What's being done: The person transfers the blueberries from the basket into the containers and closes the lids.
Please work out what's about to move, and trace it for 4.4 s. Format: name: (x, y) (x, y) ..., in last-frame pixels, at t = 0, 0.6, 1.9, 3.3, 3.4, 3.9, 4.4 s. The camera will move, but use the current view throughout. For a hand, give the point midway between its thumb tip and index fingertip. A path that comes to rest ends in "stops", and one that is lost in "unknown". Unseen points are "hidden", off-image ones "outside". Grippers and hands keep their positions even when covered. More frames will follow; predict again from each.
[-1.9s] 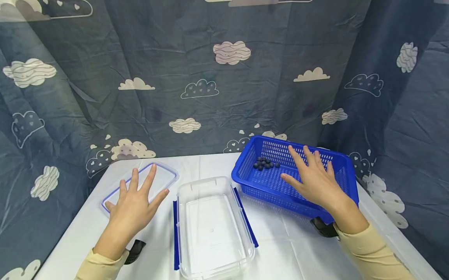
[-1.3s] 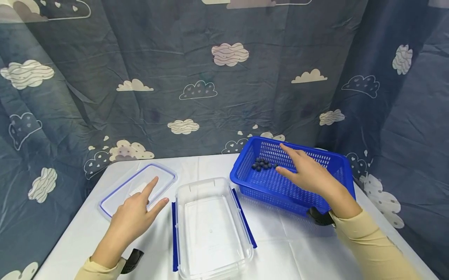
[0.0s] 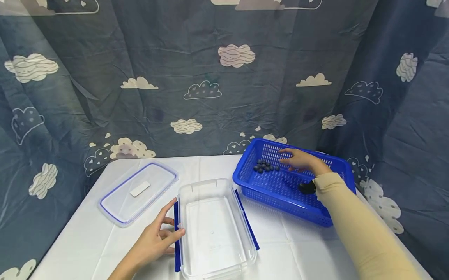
dark blueberry: (276, 168) (276, 168) (277, 168) (282, 162) (281, 162) (276, 160) (271, 160)
right hand: (285, 156) (286, 160) (283, 167) (287, 161) (286, 160) (281, 159) (277, 159)

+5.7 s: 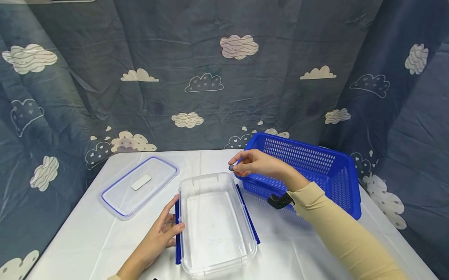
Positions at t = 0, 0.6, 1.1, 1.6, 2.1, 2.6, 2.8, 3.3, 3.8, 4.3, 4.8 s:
dark blueberry: (231, 167) (210, 183) (201, 197) (198, 201) (196, 195) stops
right hand: (239, 167) (218, 182) (208, 195) (202, 196) (207, 189) (214, 177) (219, 172) (236, 157) (252, 149) (268, 151) (279, 158)

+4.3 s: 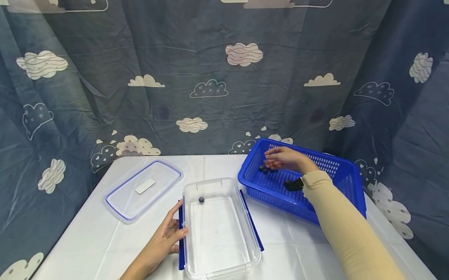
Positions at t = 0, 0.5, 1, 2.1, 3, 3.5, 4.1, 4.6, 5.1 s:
dark blueberry: hidden (272, 169) (272, 169) (272, 169) (273, 168) (273, 168) (277, 160) (272, 157) (263, 155)
right hand: (272, 156) (282, 163) (283, 167) (281, 168) (279, 166) (279, 166) (283, 159) (278, 156) (269, 154)

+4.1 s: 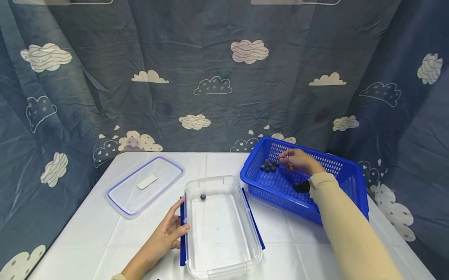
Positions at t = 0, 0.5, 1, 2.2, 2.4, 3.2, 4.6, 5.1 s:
dark blueberry: (280, 159) (275, 156) (266, 154) (234, 158) (229, 161) (209, 180) (200, 203) (202, 202)
right hand: (285, 159) (281, 155) (272, 153) (241, 156) (237, 159) (217, 178) (204, 197) (208, 191)

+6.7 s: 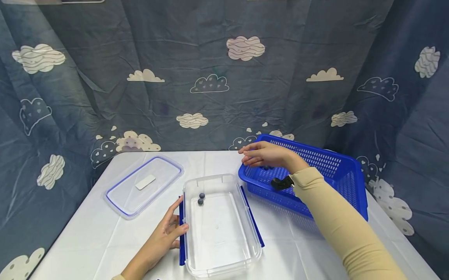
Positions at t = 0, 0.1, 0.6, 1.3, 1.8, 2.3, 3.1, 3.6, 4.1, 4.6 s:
right hand: (248, 154) (250, 153) (261, 151) (279, 158) (281, 165) (281, 165) (279, 164) stops

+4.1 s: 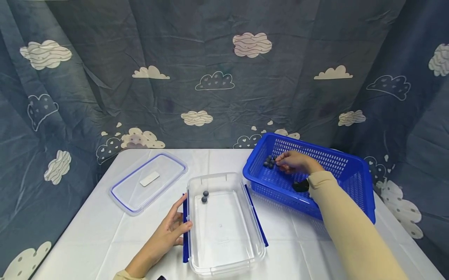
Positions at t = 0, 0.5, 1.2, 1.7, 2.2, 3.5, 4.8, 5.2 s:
dark blueberry: (276, 163) (275, 162) (273, 162) (272, 161) (269, 161) (244, 162) (212, 181) (208, 190)
right hand: (282, 163) (282, 161) (280, 160) (279, 160) (276, 160) (251, 161) (218, 179) (215, 188)

